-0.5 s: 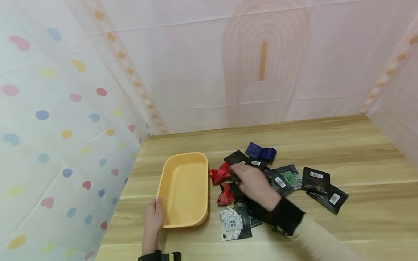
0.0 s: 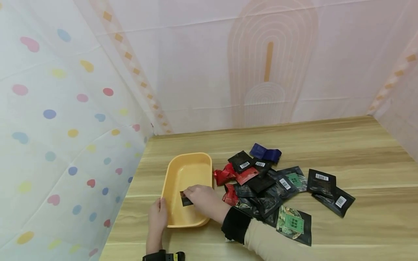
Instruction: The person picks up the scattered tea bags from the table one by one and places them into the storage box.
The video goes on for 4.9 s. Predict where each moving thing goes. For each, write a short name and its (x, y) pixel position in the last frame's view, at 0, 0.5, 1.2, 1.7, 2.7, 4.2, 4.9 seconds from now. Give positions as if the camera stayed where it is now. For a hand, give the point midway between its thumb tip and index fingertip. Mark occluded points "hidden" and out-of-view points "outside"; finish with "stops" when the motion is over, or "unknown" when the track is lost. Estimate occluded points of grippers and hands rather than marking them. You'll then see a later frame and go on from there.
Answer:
black tea sachet with barcode: (321, 183) (321, 183) (321, 183) (321, 183) (314, 179) (192, 192) (193, 207)
right hand: (181, 195) (168, 203) (214, 182) (265, 176) (301, 179) (186, 191) (172, 198)

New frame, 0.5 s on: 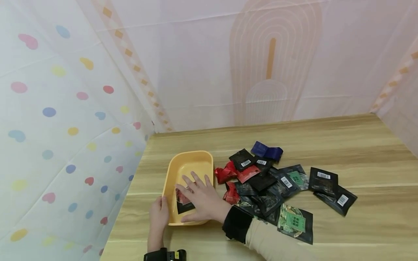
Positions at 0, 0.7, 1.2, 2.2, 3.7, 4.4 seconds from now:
black tea sachet with barcode: (323, 181) (323, 181) (323, 181) (316, 178) (193, 191) (194, 206)
right hand: (169, 202) (216, 180) (267, 175) (303, 178) (187, 190) (173, 196)

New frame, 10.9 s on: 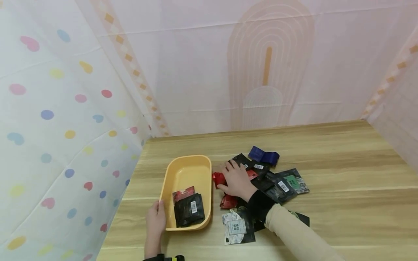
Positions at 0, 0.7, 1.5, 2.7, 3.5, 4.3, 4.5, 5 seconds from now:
shiny red tea pouch: (219, 178) (219, 180) (211, 169) (178, 210) stops
red tea pouch with black print: (229, 201) (229, 201) (229, 201) (229, 201) (216, 198) (213, 195) (212, 192) (201, 191)
right hand: (209, 175) (209, 179) (202, 166) (170, 201) (208, 190) (208, 193) (207, 191) (196, 189)

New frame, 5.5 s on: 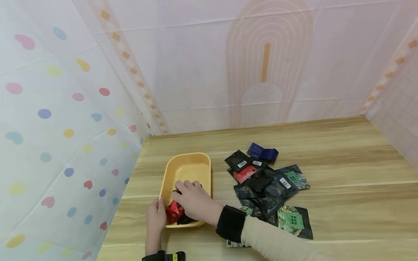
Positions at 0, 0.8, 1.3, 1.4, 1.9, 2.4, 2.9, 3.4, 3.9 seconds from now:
red tea pouch with black print: (200, 195) (191, 209) stops
small black tea sachet: (259, 181) (259, 181) (259, 181) (259, 181) hidden hidden hidden (246, 179) (225, 181)
right hand: (170, 198) (167, 202) (200, 185) (208, 183) (239, 186) (243, 182) (240, 176) (234, 178) (220, 180)

